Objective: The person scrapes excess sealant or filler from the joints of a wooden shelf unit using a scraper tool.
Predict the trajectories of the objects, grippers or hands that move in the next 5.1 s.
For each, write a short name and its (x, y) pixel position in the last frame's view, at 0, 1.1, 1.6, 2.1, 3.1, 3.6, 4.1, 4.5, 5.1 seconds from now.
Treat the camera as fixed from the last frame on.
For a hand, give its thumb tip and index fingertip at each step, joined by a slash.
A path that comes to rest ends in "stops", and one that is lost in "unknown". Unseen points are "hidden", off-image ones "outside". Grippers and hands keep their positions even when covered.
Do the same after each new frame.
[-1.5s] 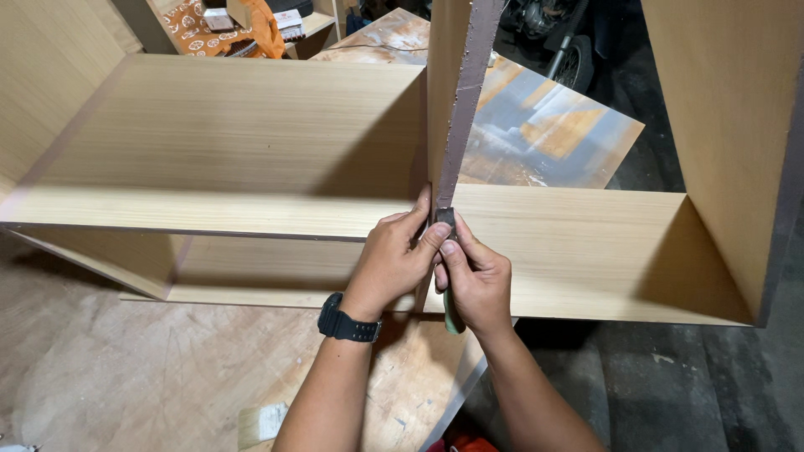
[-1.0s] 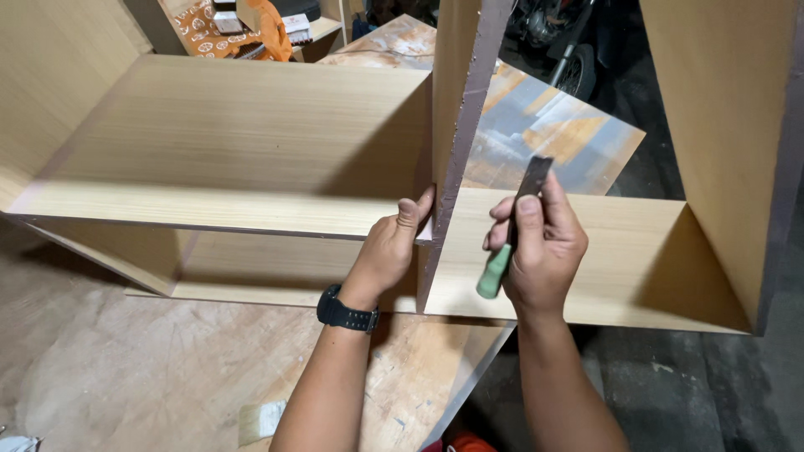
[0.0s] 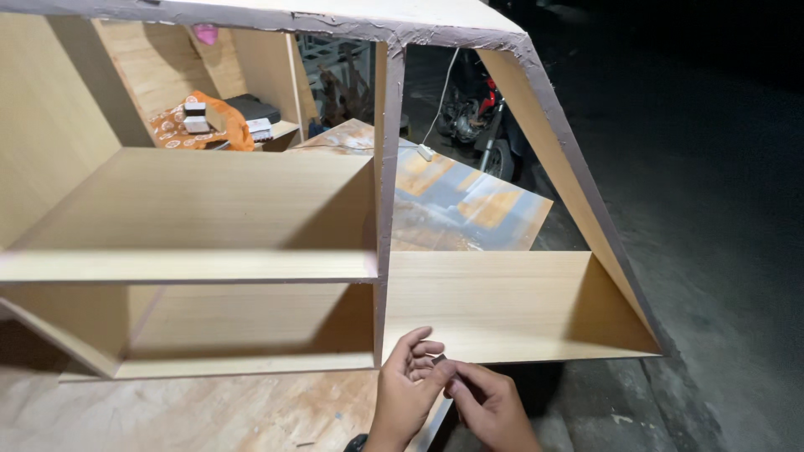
green-handled chisel scraper: hidden (482, 421) (432, 221) (414, 165) (413, 155) (411, 156) (411, 161) stops
left hand: (451, 365)/(430, 331) (452, 362)/(455, 377) (386, 167)/(372, 128) (411, 125)/(378, 73) (409, 112)/(380, 68) (411, 118)/(381, 75) (412, 118)/(383, 82) (410, 116)/(381, 71) (409, 120)/(385, 79)
right hand: (451, 383)/(439, 372) outside/(469, 394) (436, 242)/(439, 189) (415, 183)/(421, 141) (414, 173)/(420, 126) (412, 175)/(418, 130) (410, 182)/(416, 136) (409, 182)/(414, 136) (408, 184)/(410, 141)

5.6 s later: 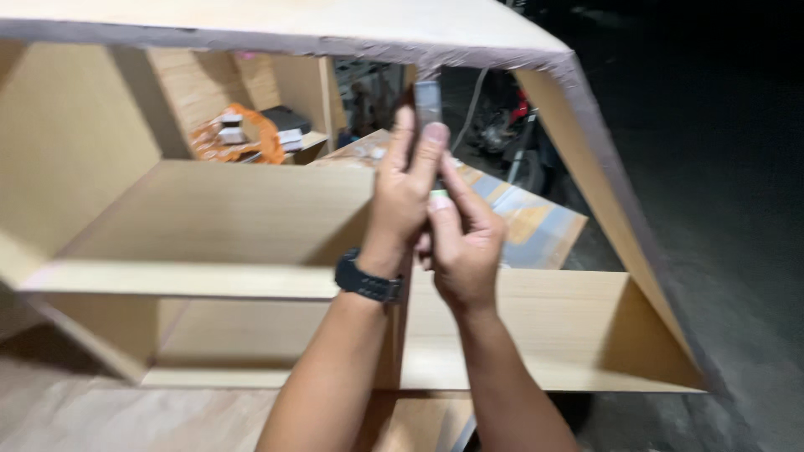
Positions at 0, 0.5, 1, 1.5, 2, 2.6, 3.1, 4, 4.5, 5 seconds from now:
left hand: (439, 132)/(410, 104) (443, 133)/(412, 97) (443, 126)/(417, 94) (449, 128)/(416, 104) (443, 119)/(418, 94) (444, 120)/(416, 91) (442, 127)/(414, 99) (440, 117)/(429, 103) (440, 122)/(434, 101) (438, 114)/(420, 103)
right hand: (436, 199)/(445, 155) (440, 201)/(446, 155) (436, 192)/(444, 148) (440, 198)/(446, 155) (440, 190)/(446, 144) (440, 194)/(447, 150) (439, 203)/(445, 161) (438, 195)/(442, 144) (437, 198)/(441, 147) (435, 192)/(439, 139)

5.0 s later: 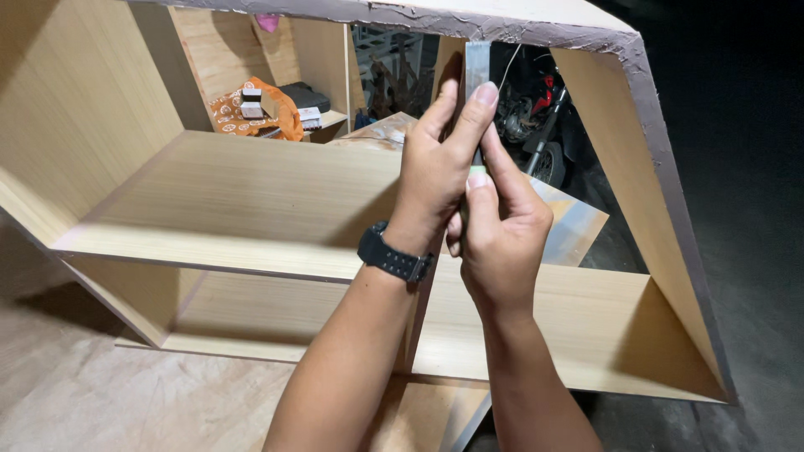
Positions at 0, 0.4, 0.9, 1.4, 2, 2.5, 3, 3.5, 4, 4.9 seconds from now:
green-handled chisel scraper: (477, 154) (475, 165) (472, 156) (475, 156) (481, 156) (489, 154) (494, 171) (546, 185) (526, 125) (536, 64)
left hand: (488, 92)/(461, 82) (486, 102)/(461, 87) (484, 90)/(490, 75) (489, 92)/(494, 100) (492, 92)/(493, 93) (497, 91)/(482, 73) (423, 82)/(445, 83) (458, 62)/(465, 70) (444, 91)/(453, 60) (511, 73)/(476, 120)
right hand: (475, 177)/(484, 121) (471, 185)/(482, 132) (468, 174)/(479, 120) (471, 177)/(483, 124) (477, 178)/(485, 119) (487, 173)/(494, 115) (499, 198)/(505, 142) (550, 212)/(554, 167) (523, 155)/(537, 105) (557, 74)/(537, 62)

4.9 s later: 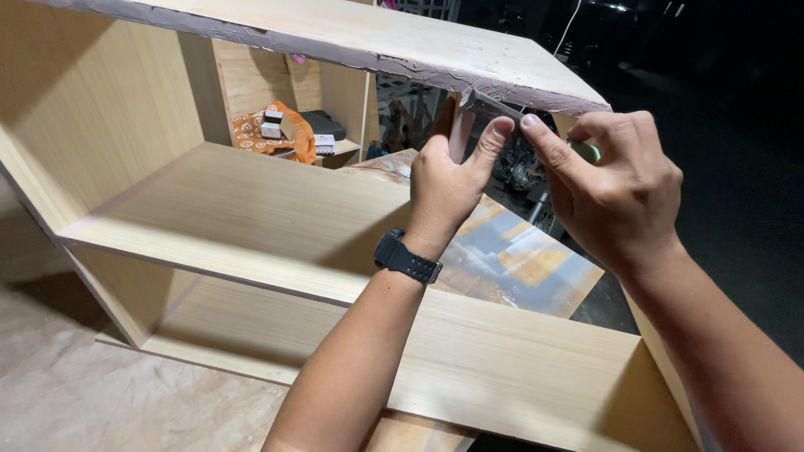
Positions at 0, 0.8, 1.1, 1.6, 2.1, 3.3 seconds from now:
green-handled chisel scraper: (528, 121) (533, 113) (531, 110) (539, 97) (620, 33) outside
left hand: (503, 126)/(473, 163) (510, 117)/(478, 150) (512, 116)/(484, 142) (514, 109)/(488, 138) (515, 123)/(470, 166) outside
right hand: (545, 132)/(528, 120) (564, 119)/(532, 110) (559, 114)/(531, 107) (554, 94)/(534, 99) (628, 47)/(620, 19) unknown

